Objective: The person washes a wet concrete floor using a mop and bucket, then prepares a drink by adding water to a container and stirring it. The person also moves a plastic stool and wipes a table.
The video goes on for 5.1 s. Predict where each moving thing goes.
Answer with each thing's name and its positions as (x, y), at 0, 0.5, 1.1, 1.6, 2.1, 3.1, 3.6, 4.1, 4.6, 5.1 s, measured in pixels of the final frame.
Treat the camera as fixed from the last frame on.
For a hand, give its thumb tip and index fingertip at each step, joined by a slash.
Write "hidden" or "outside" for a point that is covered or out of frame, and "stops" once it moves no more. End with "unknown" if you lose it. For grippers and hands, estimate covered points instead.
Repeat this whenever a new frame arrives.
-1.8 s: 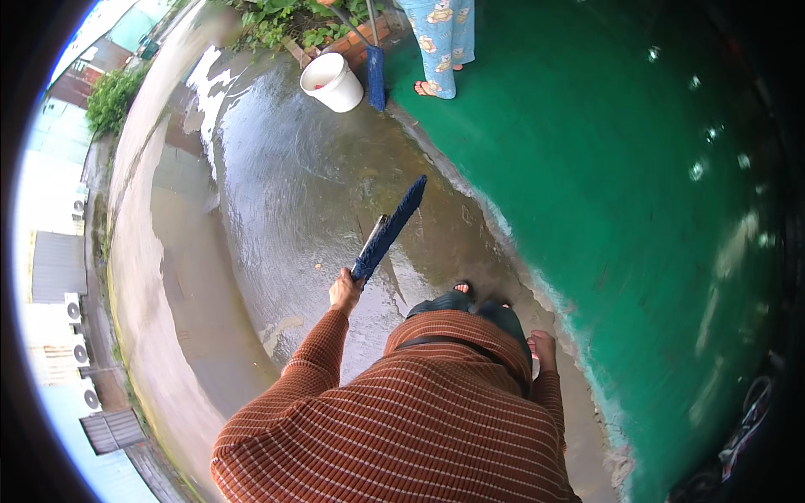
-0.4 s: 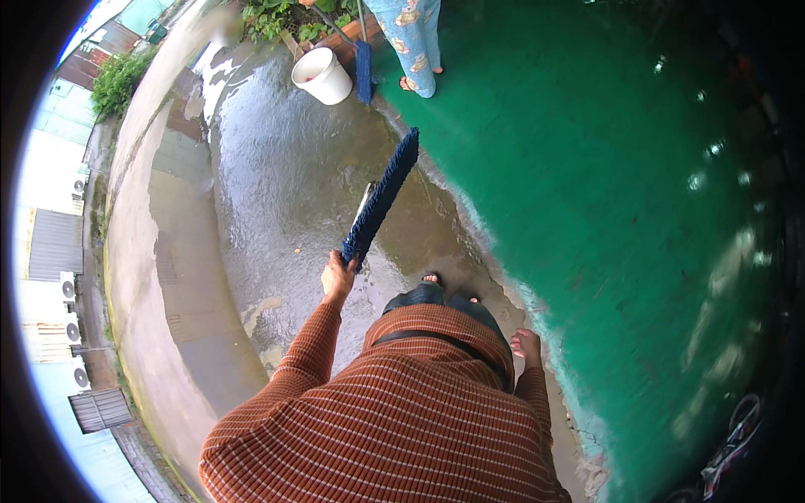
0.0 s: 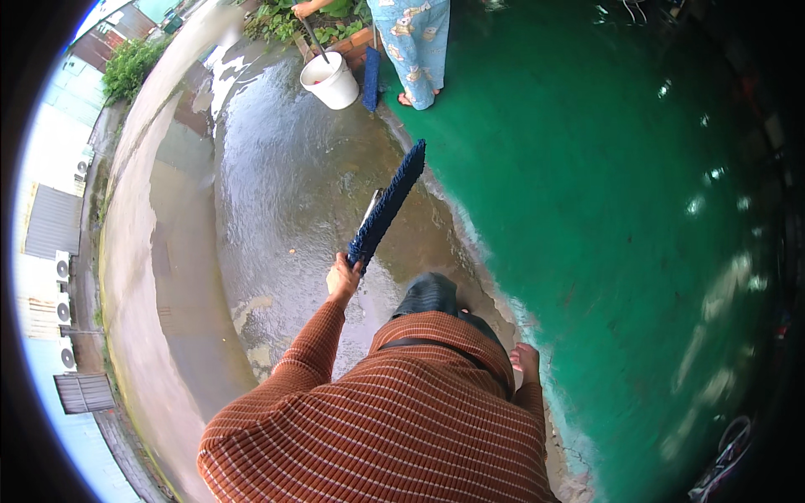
blue flat mop with steel handle: (386, 207) (371, 240) (366, 241) (425, 161) (495, 70) outside outside outside outside outside
left hand: (359, 264)/(344, 258) (352, 284)/(337, 286) (351, 284)/(335, 288) (414, 196)/(399, 197) (491, 82)/(476, 84) outside outside outside outside outside
right hand: (517, 347)/(516, 343) (514, 356)/(512, 352) (521, 324)/(518, 321) (594, 200)/(590, 199) (630, 219)/(627, 217) outside outside outside outside outside

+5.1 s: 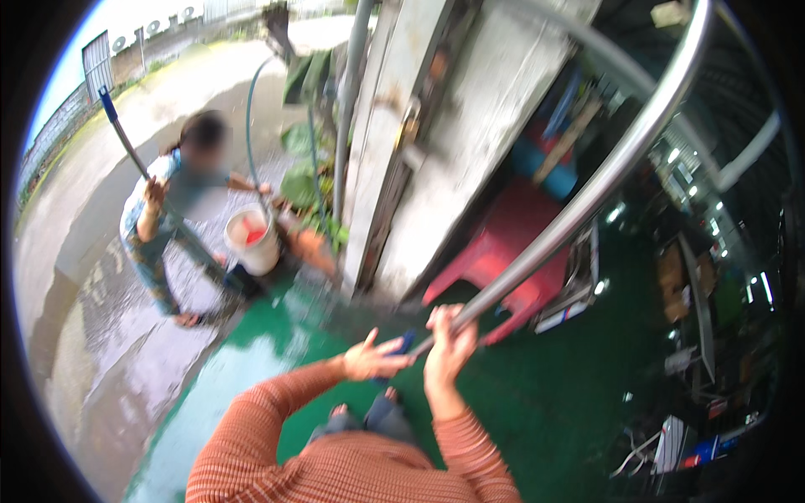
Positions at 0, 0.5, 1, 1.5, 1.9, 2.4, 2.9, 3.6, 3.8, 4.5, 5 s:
blue flat mop with steel handle: (503, 287) (526, 246) (584, 365) (562, 360) (514, 308) (497, 295) (503, 293) (549, 248) (543, 244) (458, 260) (440, 262)
left hand: (383, 369)/(403, 364) (378, 357)/(393, 355) (397, 380)/(404, 373) (411, 381)/(421, 374) (415, 356)/(419, 345) (417, 325)/(425, 320) (427, 344)/(426, 326) (440, 363)/(435, 347) (438, 362)/(433, 346) (406, 330)/(395, 322) (404, 317)/(392, 312)
right hand: (442, 309)/(447, 314) (441, 326)/(443, 331) (501, 391)/(497, 389) (516, 368)/(512, 365) (495, 305)/(491, 306) (479, 283)/(476, 284) (482, 280)/(482, 284) (491, 291)/(491, 290) (483, 288)/(482, 286) (436, 267)/(436, 259) (419, 270)/(416, 265)

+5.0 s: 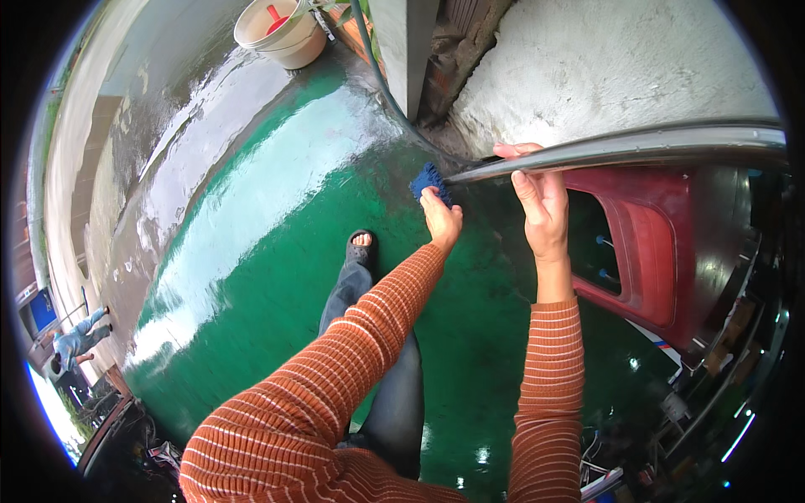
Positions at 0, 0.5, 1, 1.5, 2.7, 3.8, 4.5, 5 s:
blue flat mop with steel handle: (572, 153) (570, 141) (667, 141) hidden (709, 43) (686, 41) hidden (570, 82)
left hand: (456, 206)/(436, 190) (463, 192)/(444, 172) (401, 221)/(396, 212) (322, 273)/(324, 265) unknown
right hand: (518, 171)/(515, 150) (529, 154)/(531, 131) (575, 148)/(620, 118) unknown

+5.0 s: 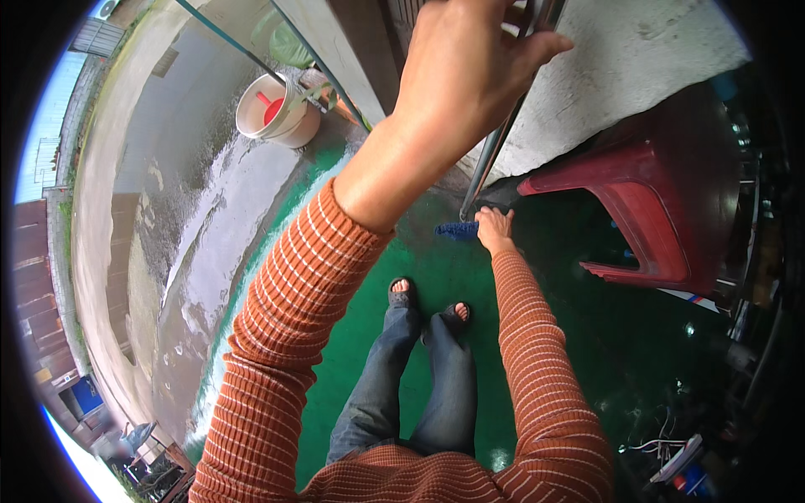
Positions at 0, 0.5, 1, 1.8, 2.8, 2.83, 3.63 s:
blue flat mop with steel handle: (506, 126) (444, 192) (434, 176) (430, 329) (430, 329) (430, 329) hidden
left hand: (569, 36)/(535, 4) (532, 33)/(514, 16) (507, 16)/(488, 1) (378, 225)/(394, 220) (415, 421)/(420, 401) (421, 429)/(424, 408) (506, 494)/(504, 481)
right hand: (484, 220)/(478, 222) (478, 197)/(478, 189) (476, 176)/(473, 171) (512, 374)/(513, 367) outside outside/(375, 501) outside

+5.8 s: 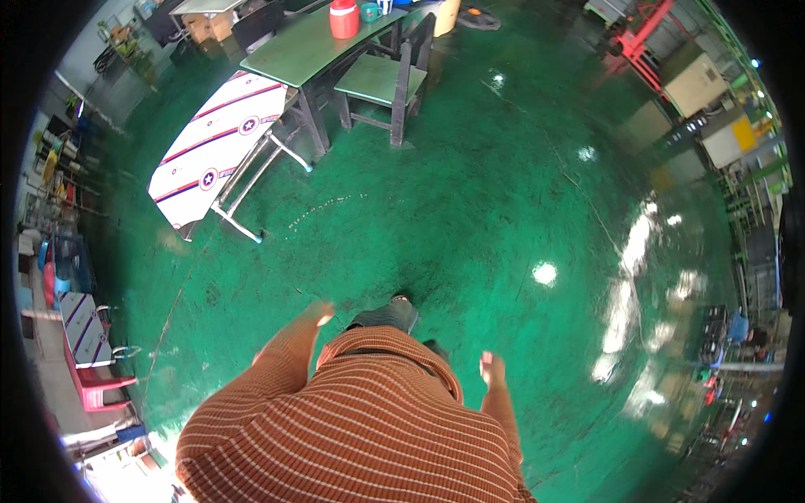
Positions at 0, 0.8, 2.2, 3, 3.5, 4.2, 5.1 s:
red insulated jug with white band: (343, 19) (343, 19) (343, 19) (323, 32) (324, 37) (338, 4) outside
left hand: (333, 317)/(330, 318) (358, 217)/(356, 221) (369, 7)/(366, 5) (346, 31)/(339, 38) (340, 27)/(332, 46) (345, 16)/(337, 14) (370, 5)/(360, 2)
right hand: (479, 355)/(478, 351) (540, 110)/(535, 108) (370, 11)/(360, 10) (316, 23)/(307, 20) (319, 22)/(307, 21) outside outside

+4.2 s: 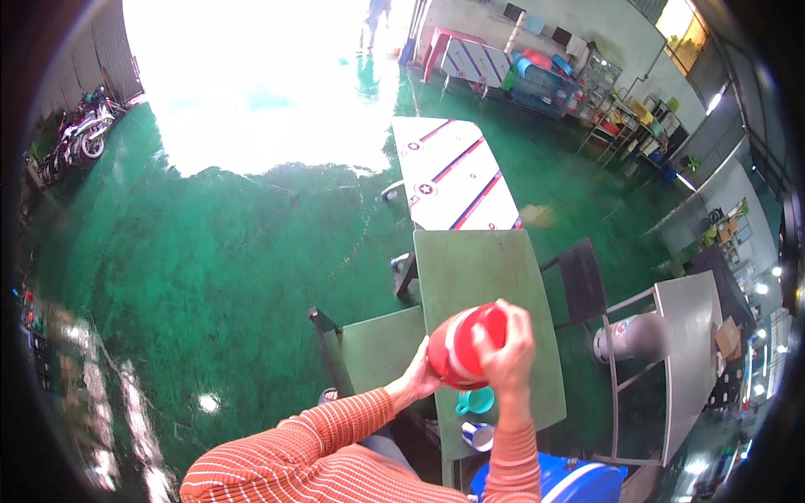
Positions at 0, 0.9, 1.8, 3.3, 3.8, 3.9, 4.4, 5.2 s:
red insulated jug with white band: (468, 347) (427, 351) (405, 379) (340, 386) (331, 391) (344, 375) (325, 374) (355, 339)
left hand: (428, 336)/(455, 340) (373, 336)/(406, 341) (340, 317)/(392, 319) (323, 339)/(364, 334) (311, 343)/(352, 335) (312, 338)/(359, 332) (314, 332)/(354, 323) (309, 315)/(353, 314)
right hand: (486, 323)/(507, 303) (407, 332)/(447, 310) (373, 404)/(412, 320) (284, 404)/(278, 353) (254, 412)/(256, 356) (264, 399)/(277, 340) (280, 380)/(281, 331) (303, 338)/(322, 271)

